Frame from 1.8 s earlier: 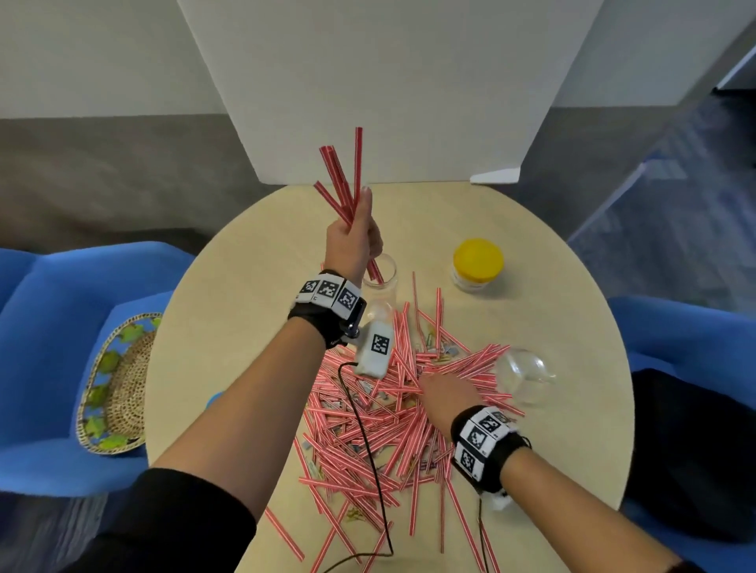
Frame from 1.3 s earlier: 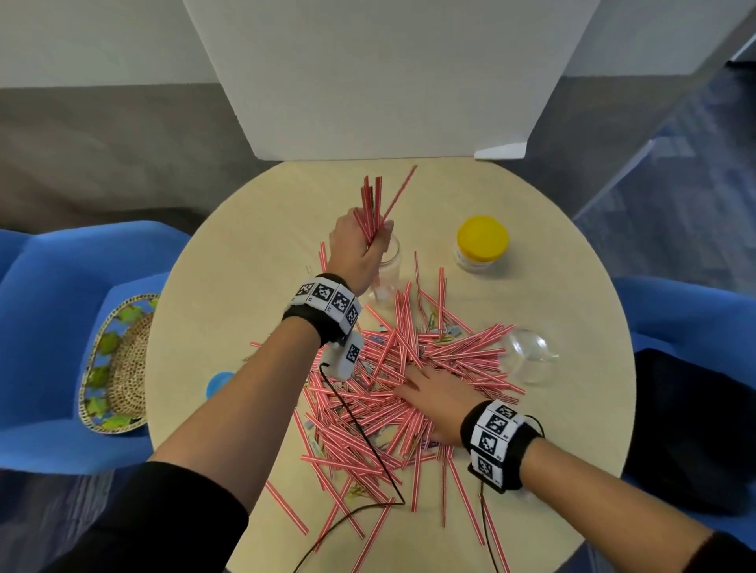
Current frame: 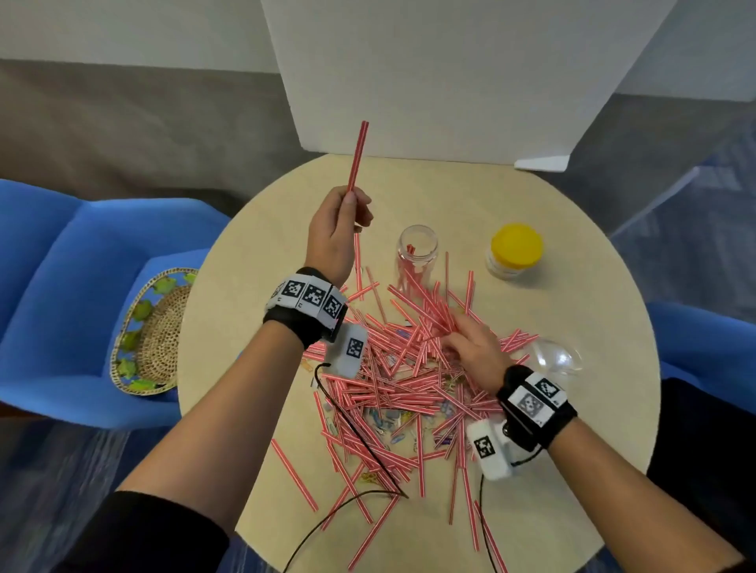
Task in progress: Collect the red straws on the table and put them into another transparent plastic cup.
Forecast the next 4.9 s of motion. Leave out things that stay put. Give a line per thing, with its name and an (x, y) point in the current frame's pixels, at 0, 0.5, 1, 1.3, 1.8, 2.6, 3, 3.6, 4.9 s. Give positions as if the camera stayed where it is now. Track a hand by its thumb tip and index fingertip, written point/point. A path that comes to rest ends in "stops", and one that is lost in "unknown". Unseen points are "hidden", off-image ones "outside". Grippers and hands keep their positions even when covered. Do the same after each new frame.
bunch of red straws: (354, 177) (364, 229) hidden hidden hidden hidden hidden hidden hidden
bunch of red straws: (439, 317) (497, 262) (495, 108) (468, 159) (433, 191) (412, 256) hidden hidden hidden
bunch of red straws: hidden hidden hidden hidden hidden hidden hidden (380, 312) (326, 253)
left hand: (350, 200)/(368, 204) (360, 244)/(370, 278) (385, 359)/(382, 364) (386, 367)/(379, 326) (377, 369)/(366, 325) (359, 342)/(364, 329) (369, 335)/(366, 335) (397, 325)/(388, 312) (339, 228)/(331, 271)
right hand: (440, 331)/(427, 323) (479, 243)/(487, 282) (474, 103)/(488, 56) (456, 132)/(456, 175) (424, 192)/(415, 209) (431, 234)/(427, 230) (428, 334)/(417, 333) (403, 406)/(392, 370) (457, 356)/(447, 361)

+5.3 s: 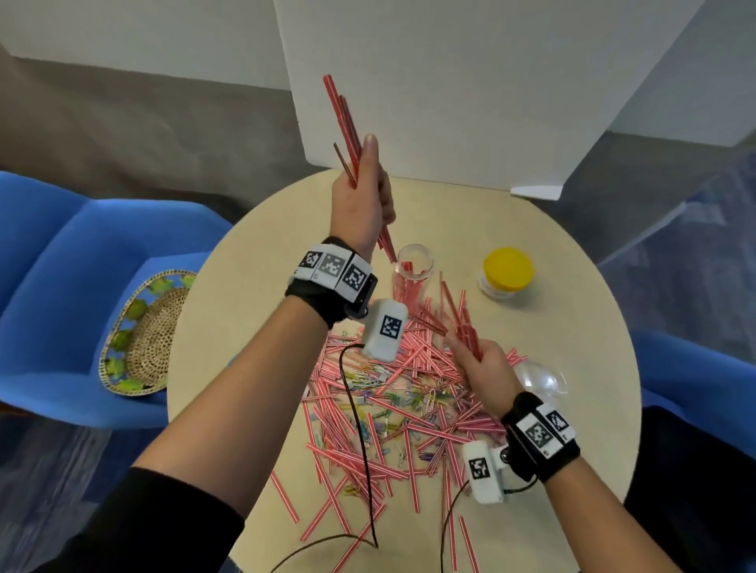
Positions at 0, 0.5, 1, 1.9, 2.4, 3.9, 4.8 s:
bunch of red straws: (358, 165) (400, 181) (420, 231) hidden hidden hidden hidden
bunch of red straws: (465, 331) (544, 263) (549, 204) (422, 215) (413, 226) (416, 249) (417, 230)
left hand: (372, 142)/(368, 189) (412, 162)/(407, 196) (424, 235)/(431, 243) (420, 165)/(402, 137) (414, 175)/(437, 176) (427, 196)/(446, 196) (417, 164)/(431, 163)
right hand: (447, 337)/(463, 368) (542, 257)/(516, 290) (542, 196)/(516, 230) (412, 215)/(411, 237) (399, 248)/(411, 240) (418, 358)/(433, 344) (408, 357)/(427, 335)

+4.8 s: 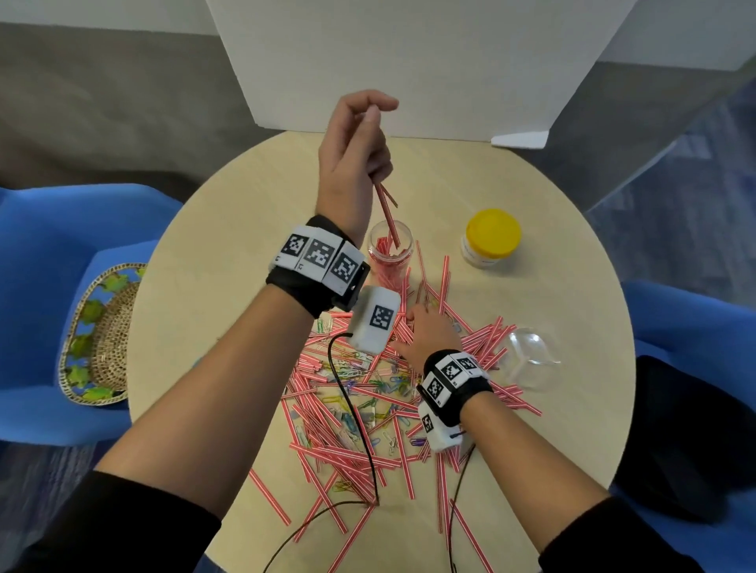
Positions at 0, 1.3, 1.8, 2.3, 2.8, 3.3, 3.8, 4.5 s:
bunch of red straws: hidden hidden hidden hidden (376, 325) (329, 274) (354, 162) (386, 225)
bunch of red straws: hidden hidden hidden (437, 344) (457, 338) (479, 297) (503, 271) (533, 165)
left hand: (375, 122)/(393, 120) (381, 224)/(409, 190) (350, 338)/(359, 313) (377, 357)/(382, 339) (374, 328)/(376, 323) (350, 255)/(343, 276) (367, 105)/(362, 171) (410, 211)/(405, 215)
right hand: (391, 341)/(411, 315) (383, 328)/(417, 292) (394, 335)/(412, 305) (426, 360)/(422, 346) (443, 320)/(439, 335) (473, 270)/(469, 305) (499, 244)/(502, 287) (537, 136)/(505, 184)

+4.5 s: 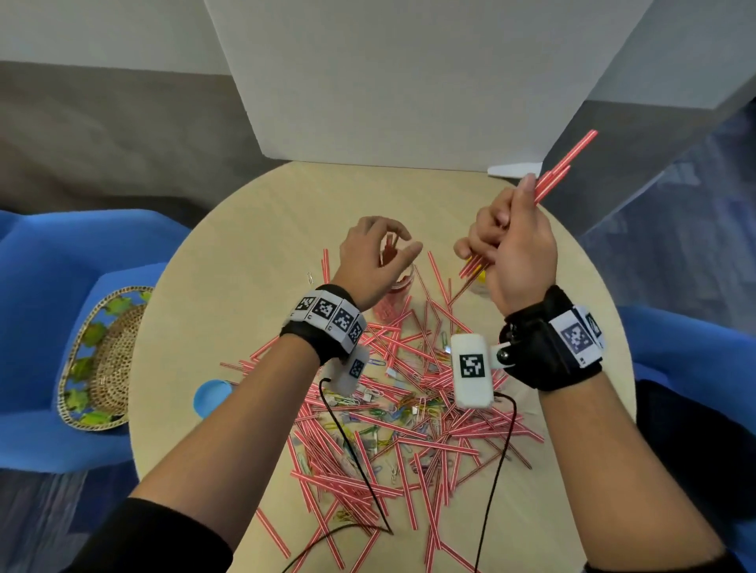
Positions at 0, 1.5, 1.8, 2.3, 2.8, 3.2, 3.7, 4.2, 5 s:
bunch of red straws: hidden hidden (304, 357) (307, 358) (301, 316) (313, 305) (291, 226) (381, 231) (391, 255)
bunch of red straws: hidden hidden hidden (320, 422) (343, 408) (384, 394) (427, 368) (497, 343) (501, 221)
left hand: (412, 242)/(407, 245) (284, 357)/(282, 336) (278, 395)/(292, 369) (292, 377)/(301, 369) (300, 324)/(307, 314) (312, 314)/(324, 312) (313, 186)/(306, 246) (394, 203)/(400, 231) (411, 251)/(405, 248)
right hand: (531, 177)/(502, 220) (397, 318)/(395, 324) (374, 441)/(379, 434) (309, 447)/(335, 408) (336, 415)/(346, 413) (375, 382)/(371, 383) (423, 345)/(429, 374) (494, 316)/(500, 357) (503, 194)/(481, 232)

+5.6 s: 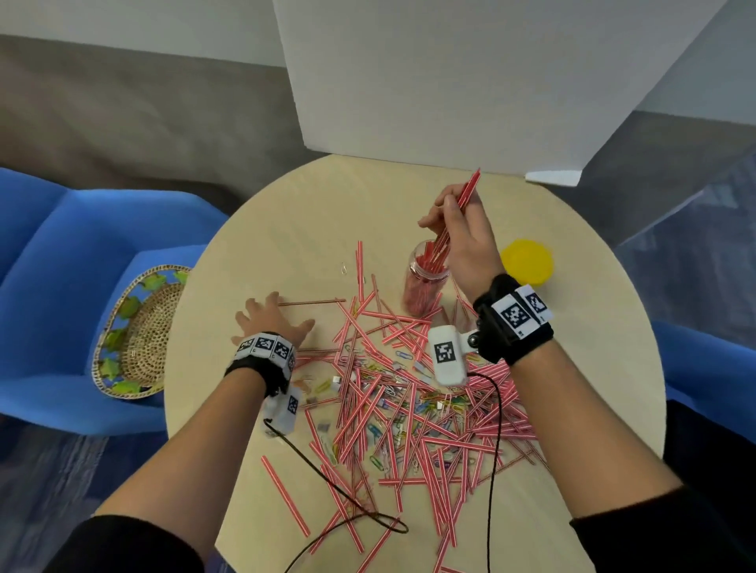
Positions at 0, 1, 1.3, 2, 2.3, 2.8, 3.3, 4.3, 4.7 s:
bunch of red straws: hidden hidden hidden hidden hidden (434, 492) (434, 492) (426, 445) (439, 458)
left hand: (313, 322)/(278, 299) (319, 340)/(281, 305) (318, 342)/(280, 306) (348, 546)/(286, 484) outside/(321, 509) (358, 517)/(335, 482) (362, 493)/(315, 445) (365, 450)/(346, 468) (359, 444)/(350, 460)
right hand: (448, 199)/(436, 202) (409, 279)/(402, 266) (430, 281)/(422, 260) (417, 505)/(441, 459) (443, 558)/(464, 529) (444, 529)/(447, 534) (418, 539)/(469, 506) (412, 462)/(433, 465) (427, 460)/(428, 469)

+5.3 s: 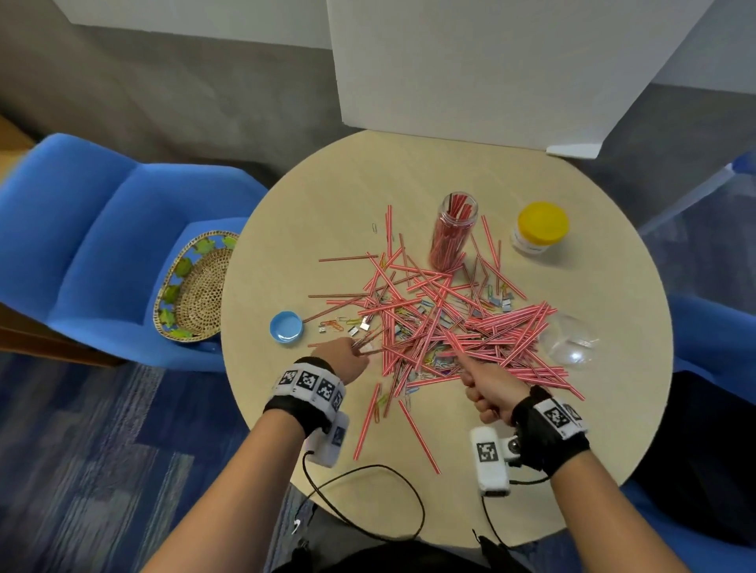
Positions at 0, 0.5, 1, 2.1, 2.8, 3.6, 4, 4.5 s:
bunch of red straws: (461, 357) (465, 355) (431, 334) hidden hidden hidden hidden hidden
bunch of red straws: hidden hidden hidden (389, 323) (399, 318) (416, 166) (462, 174) (424, 122)
bunch of red straws: hidden hidden hidden (473, 343) (468, 316) (508, 295) (532, 272) (550, 244)
left hand: (363, 356)/(356, 356) (359, 354)/(376, 351) (385, 346)/(374, 327) (395, 322)/(384, 326) (419, 305)/(409, 326) (432, 138)/(422, 174) (479, 165)/(466, 207) (435, 83)/(428, 131)
right hand: (461, 349)/(472, 378) (463, 358)/(457, 363) (426, 335)/(425, 364) (464, 349)/(466, 330) (482, 330)/(477, 316) (504, 270)/(501, 302) (517, 250)/(527, 282) (535, 223)/(543, 258)

